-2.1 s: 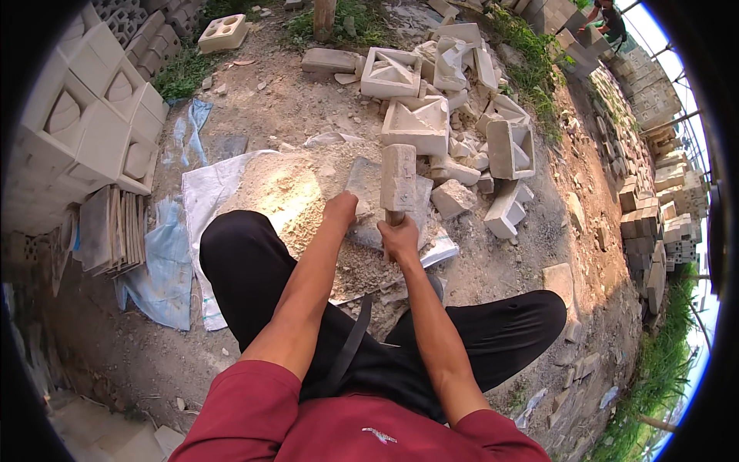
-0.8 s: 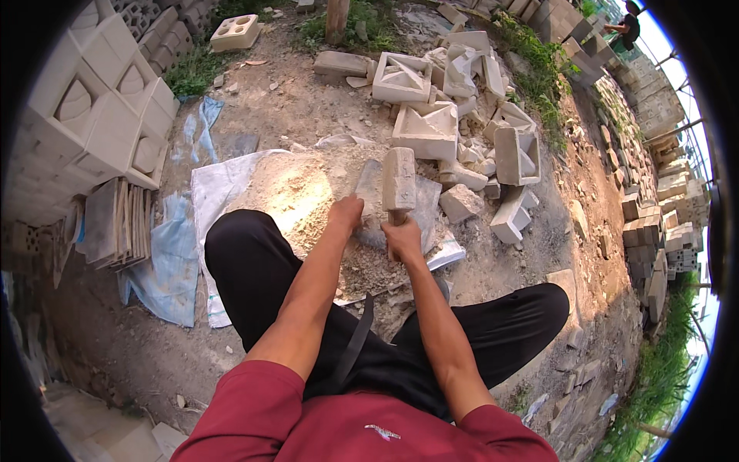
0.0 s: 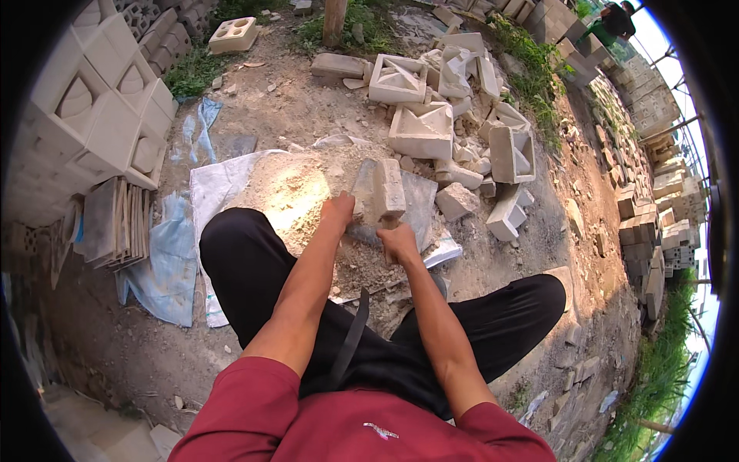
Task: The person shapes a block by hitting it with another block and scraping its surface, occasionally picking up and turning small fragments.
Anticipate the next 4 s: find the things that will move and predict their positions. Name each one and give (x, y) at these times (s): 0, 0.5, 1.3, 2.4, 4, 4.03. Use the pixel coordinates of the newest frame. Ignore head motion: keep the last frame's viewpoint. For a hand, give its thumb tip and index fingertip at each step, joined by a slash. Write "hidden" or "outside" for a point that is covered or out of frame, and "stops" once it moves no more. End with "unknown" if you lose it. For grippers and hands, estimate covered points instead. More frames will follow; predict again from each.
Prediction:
block-headed wooden mallet: (389, 189) (367, 209) (388, 185) (397, 194) (373, 200) (374, 199)
small concrete fragment: (357, 210) (311, 184) (337, 81) stops
left hand: (347, 214)/(348, 207) (317, 198)/(304, 192) (340, 93)/(334, 93) stops
right hand: (380, 232)/(388, 235) (373, 248)/(382, 246) (373, 229)/(378, 230) (389, 234)/(396, 239) (373, 236)/(385, 237) (373, 235)/(384, 236)

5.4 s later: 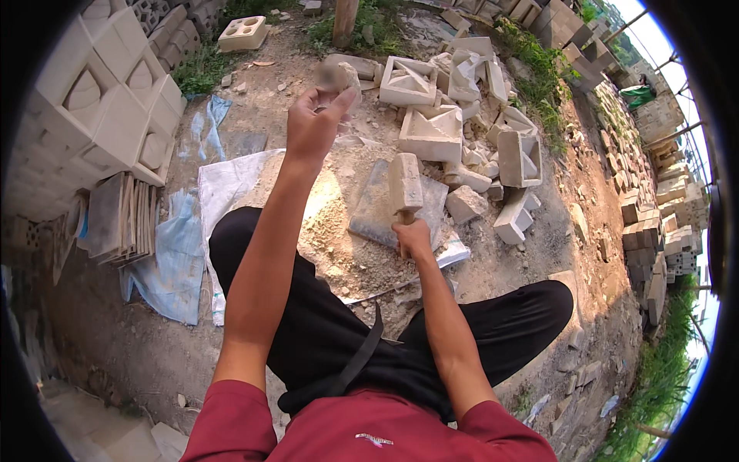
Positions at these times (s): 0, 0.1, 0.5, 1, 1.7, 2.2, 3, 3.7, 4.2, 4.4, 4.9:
block-headed wooden mallet: (405, 185) (412, 181) (420, 182) (423, 193) (408, 173) (426, 175) (419, 175) (397, 185) (402, 175) (408, 186) (409, 193)
small concrete fragment: (345, 80) (347, 81) (355, 78) (370, 78) (347, 76) (353, 82) (355, 84) (360, 92) (358, 91) (374, 89) (379, 97)
left hand: (352, 91)/(343, 92) (353, 92)/(344, 94) (361, 91)/(351, 91) (357, 92)/(348, 93) (356, 88)/(349, 89) (361, 94)/(351, 95) (363, 98)/(352, 98) (366, 105)/(355, 103) (365, 101)/(352, 100) (376, 103)/(362, 102) (385, 110)/(370, 107)
right hand: (394, 226)/(400, 232) (399, 223)/(404, 229) (407, 223)/(410, 230) (397, 226)/(403, 231) (404, 212)/(408, 219) (414, 217)/(418, 222) (410, 214)/(412, 222) (394, 220)/(400, 225) (402, 213)/(409, 218) (405, 221)/(412, 224) (407, 229)/(415, 233)

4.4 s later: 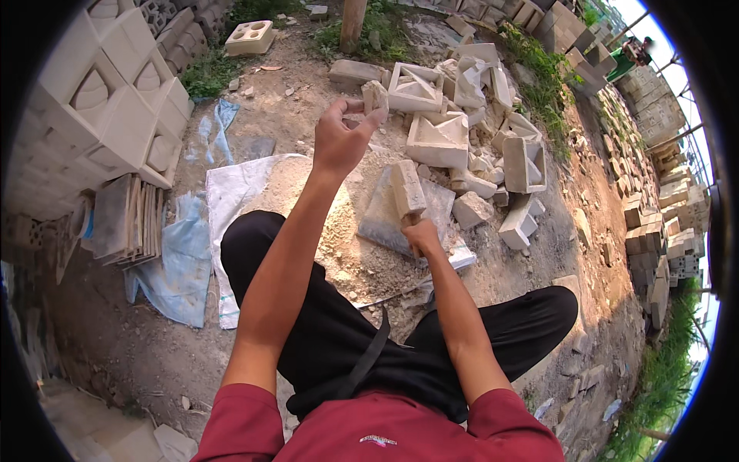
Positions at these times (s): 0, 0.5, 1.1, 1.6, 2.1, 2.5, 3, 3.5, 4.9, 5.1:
block-headed wooden mallet: (408, 192) (408, 198) (421, 202) (409, 184) (409, 190) (411, 184) (418, 190) (424, 189) (398, 187) (399, 191)
small concrete fragment: (374, 98) (379, 106) (385, 215) (380, 213) (381, 214) (380, 214) (388, 213) (381, 212) (370, 212) (373, 210)
left hand: (377, 112)/(363, 111) (385, 119)/(370, 115) (378, 220)/(378, 208) (375, 220)/(374, 213) (374, 217)/(373, 216) (372, 218)/(373, 217) (374, 217)/(375, 215) (376, 217)/(376, 205) (370, 220)/(361, 208) (371, 220)/(362, 208)
right hand: (406, 226)/(412, 229) (408, 234)/(415, 238) (413, 236)/(418, 244) (397, 227)/(403, 227) (397, 229)/(405, 228) (398, 229)/(405, 227) (401, 229)/(410, 226) (413, 228)/(418, 232) (392, 230)/(400, 233) (393, 231)/(402, 230)

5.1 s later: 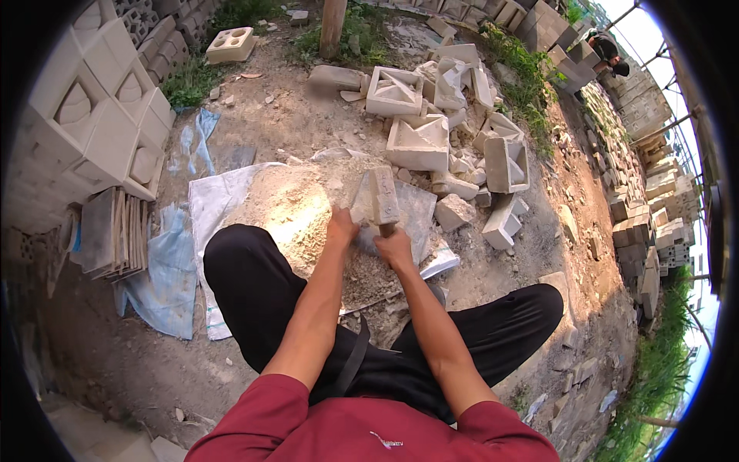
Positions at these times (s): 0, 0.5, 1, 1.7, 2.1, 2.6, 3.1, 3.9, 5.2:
block-headed wooden mallet: (383, 196) (390, 205) (377, 203) (386, 197) (379, 188) (376, 197) (379, 207) (412, 213) (398, 203)
small concrete fragment: (358, 216) (358, 215) (354, 214) (352, 217) (346, 213) (334, 201) (343, 202) (371, 214) (371, 216)
left hand: (356, 226)/(347, 214) (360, 219)/(353, 214) (353, 220)/(345, 215) (350, 223)/(343, 218) (344, 222)/(337, 214) (337, 208)/(324, 201) (348, 207)/(332, 200) (367, 222)/(369, 205) (367, 222)/(368, 218)
right hand: (378, 236)/(388, 235) (386, 240)/(397, 241) (370, 244)/(379, 248) (375, 236)/(385, 240) (368, 231)/(376, 234) (371, 232)/(378, 235) (383, 242)/(390, 242) (403, 251)/(412, 253) (391, 243)/(399, 241)

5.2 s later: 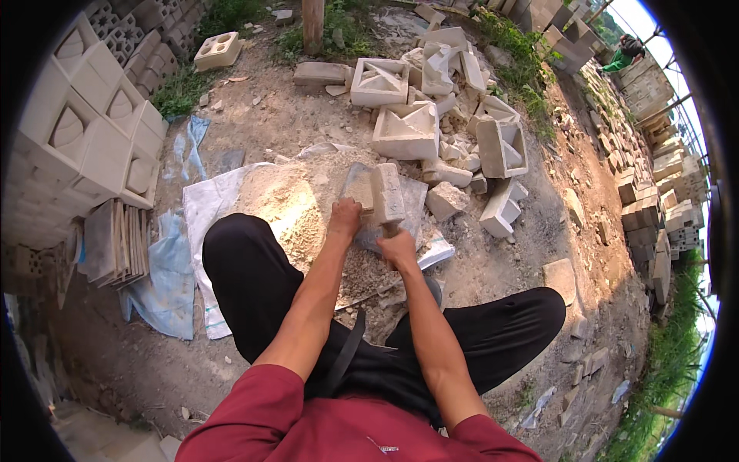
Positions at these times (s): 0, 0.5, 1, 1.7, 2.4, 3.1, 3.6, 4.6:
block-headed wooden mallet: (388, 194) (405, 186) (398, 187) (397, 195) (403, 199) (398, 199) (401, 184) (392, 198)
small concrete fragment: (363, 209) (366, 211) (357, 211) (357, 205) (354, 189) (370, 224) (368, 221) (370, 217)
left hand: (358, 215)/(360, 211) (360, 214)/(359, 211) (352, 217)/(352, 209) (353, 213)/(349, 207) (354, 194)/(347, 186) (365, 235)/(363, 224) (368, 231)/(360, 219) (367, 228)/(363, 220)
right hand: (382, 236)/(391, 233) (395, 227)/(401, 230) (382, 228)/(389, 231) (390, 231)/(403, 232) (389, 237)/(394, 244) (385, 238)/(391, 243) (380, 224)/(389, 222) (383, 239)/(392, 235)

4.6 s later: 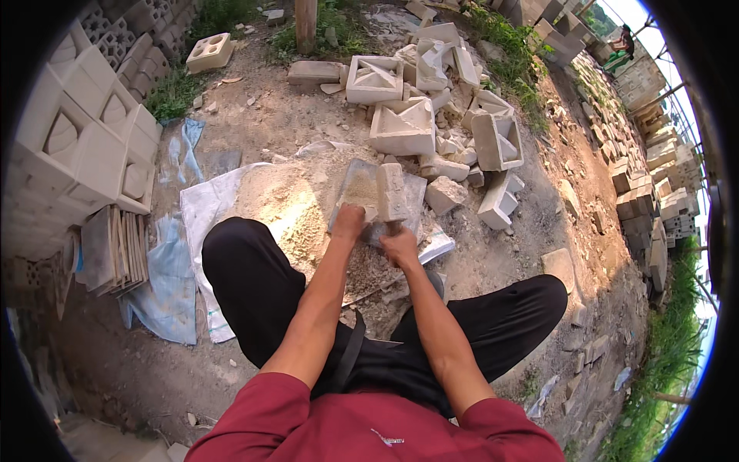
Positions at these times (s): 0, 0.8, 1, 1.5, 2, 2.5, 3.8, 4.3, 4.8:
block-headed wooden mallet: (391, 194) (384, 193) (393, 176) (409, 167) (415, 180) (404, 194) (389, 185) (401, 190) (384, 197)
small concrete fragment: (369, 214) (367, 217) (367, 216) (368, 218) (368, 213) (364, 208) (360, 207) (363, 189) (364, 200)
left hand: (367, 225)/(363, 217) (367, 221)/(357, 219) (364, 222)/(355, 219) (364, 222)/(353, 220) (370, 218)/(359, 205) (366, 219)/(359, 194) (359, 214)/(356, 204) (365, 203)/(353, 186) (361, 209)/(359, 199)
right hand: (384, 235)/(392, 232) (381, 228)/(391, 225) (381, 219)/(390, 217) (389, 212)/(394, 213) (403, 220)/(409, 221) (396, 234)/(408, 236) (385, 227)/(396, 222) (392, 232)/(401, 235) (381, 239)/(391, 241)

